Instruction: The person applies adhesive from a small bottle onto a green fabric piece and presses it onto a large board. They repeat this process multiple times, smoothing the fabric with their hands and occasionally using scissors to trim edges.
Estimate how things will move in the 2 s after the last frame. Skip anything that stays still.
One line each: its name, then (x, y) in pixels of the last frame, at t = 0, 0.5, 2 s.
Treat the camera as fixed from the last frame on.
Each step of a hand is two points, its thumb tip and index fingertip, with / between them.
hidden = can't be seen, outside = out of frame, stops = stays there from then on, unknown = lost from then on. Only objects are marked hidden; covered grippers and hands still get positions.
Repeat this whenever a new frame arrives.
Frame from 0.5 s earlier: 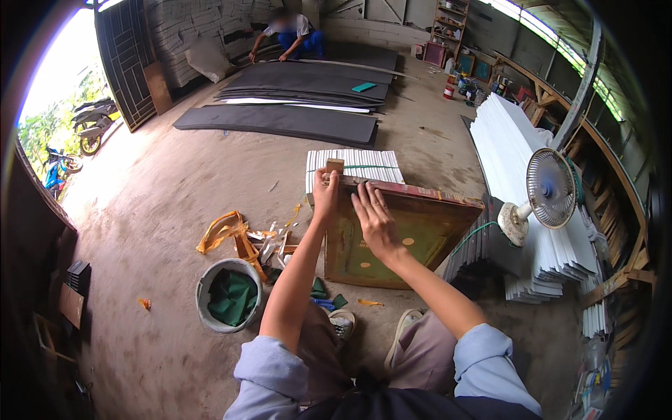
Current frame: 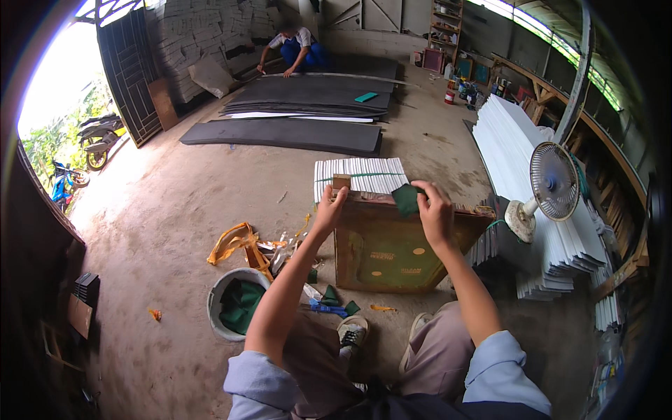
wooden screen printing frame: (401, 241) (399, 245) (395, 215)
green fabric piece: (405, 198) (402, 244) hidden
left hand: (345, 187)/(331, 186) (342, 185)/(332, 187) (340, 208)/(329, 209)
right hand: (421, 193)/(416, 184) (407, 259)/(406, 249) (422, 223)/(423, 201)

